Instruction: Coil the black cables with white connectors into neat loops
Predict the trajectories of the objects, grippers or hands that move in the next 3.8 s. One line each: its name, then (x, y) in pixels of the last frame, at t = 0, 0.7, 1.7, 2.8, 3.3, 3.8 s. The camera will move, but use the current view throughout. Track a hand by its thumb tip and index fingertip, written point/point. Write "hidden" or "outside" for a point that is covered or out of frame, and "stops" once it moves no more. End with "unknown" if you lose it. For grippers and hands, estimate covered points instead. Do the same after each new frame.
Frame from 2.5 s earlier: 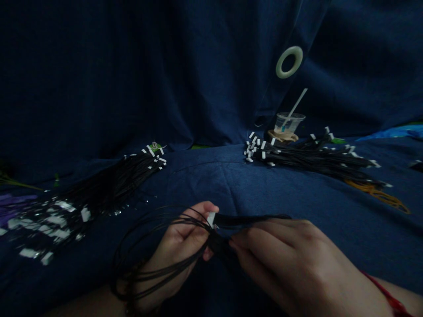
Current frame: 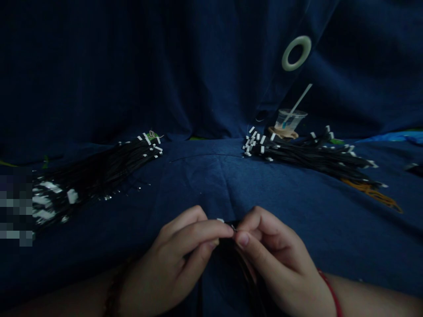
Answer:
left hand: (209, 244)/(235, 234) (208, 247)/(236, 238) (213, 247)/(234, 250) (214, 247)/(232, 251) (214, 248)/(231, 251) (210, 234)/(221, 214)
right hand: (238, 233)/(239, 248) (235, 243)/(239, 256) (233, 244)/(233, 258) (232, 247)/(233, 265) (232, 247)/(231, 263) (234, 241)/(232, 255)

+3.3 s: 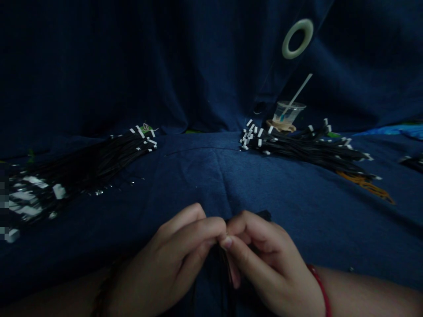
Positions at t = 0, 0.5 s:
black cable bundle with white band: (225, 226) (215, 221)
left hand: (207, 242)/(224, 245) (204, 228)/(215, 208)

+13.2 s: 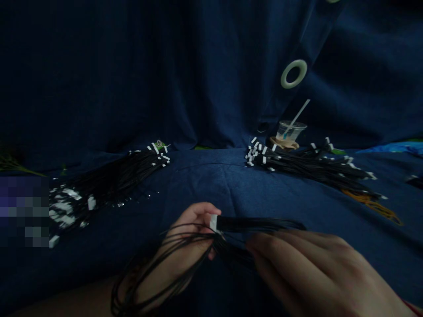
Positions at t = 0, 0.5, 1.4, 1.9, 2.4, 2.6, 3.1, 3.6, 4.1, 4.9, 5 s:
black cable bundle with white band: (215, 225) (218, 231) (209, 207) (217, 213) (214, 212) (214, 211) (219, 234) (220, 237) (220, 237) (226, 240) (227, 242)
right hand: (267, 258)/(251, 259) (268, 263)/(252, 263) (272, 261)/(273, 278) (233, 246)/(229, 263) (314, 194)/(313, 207) (358, 135)/(326, 164) (264, 260)/(257, 274) (267, 260)/(257, 271) (266, 259)/(256, 269) (250, 258)/(248, 276) (250, 256)/(246, 273)

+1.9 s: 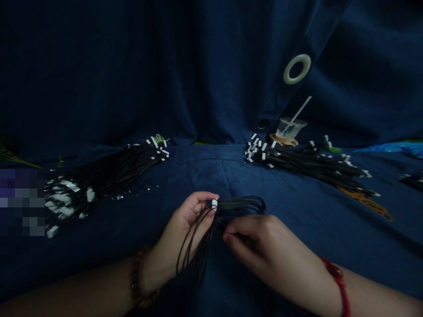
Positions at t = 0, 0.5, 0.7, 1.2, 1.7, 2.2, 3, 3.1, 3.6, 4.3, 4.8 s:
black cable bundle with white band: (216, 206) (214, 205) (213, 204) (219, 225) (219, 229) (219, 228) (225, 231) (226, 233) (223, 229) (226, 232) (226, 217)
left hand: (219, 210)/(218, 199) (217, 209)/(215, 197) (216, 210)/(215, 198) (217, 228)/(218, 212) (213, 232)/(218, 217) (212, 232)/(217, 219) (221, 237)/(229, 225) (221, 238)/(230, 226) (216, 232)/(221, 219) (220, 235)/(231, 221) (227, 222)/(226, 211)
right hand: (231, 237)/(227, 253) (314, 187)/(312, 199) (359, 129)/(325, 159) (262, 250)/(255, 262) (264, 250)/(254, 260) (264, 249)/(254, 258) (249, 247)/(245, 265) (249, 246)/(244, 261) (260, 250)/(260, 270) (251, 252)/(252, 268) (249, 230)/(245, 238)

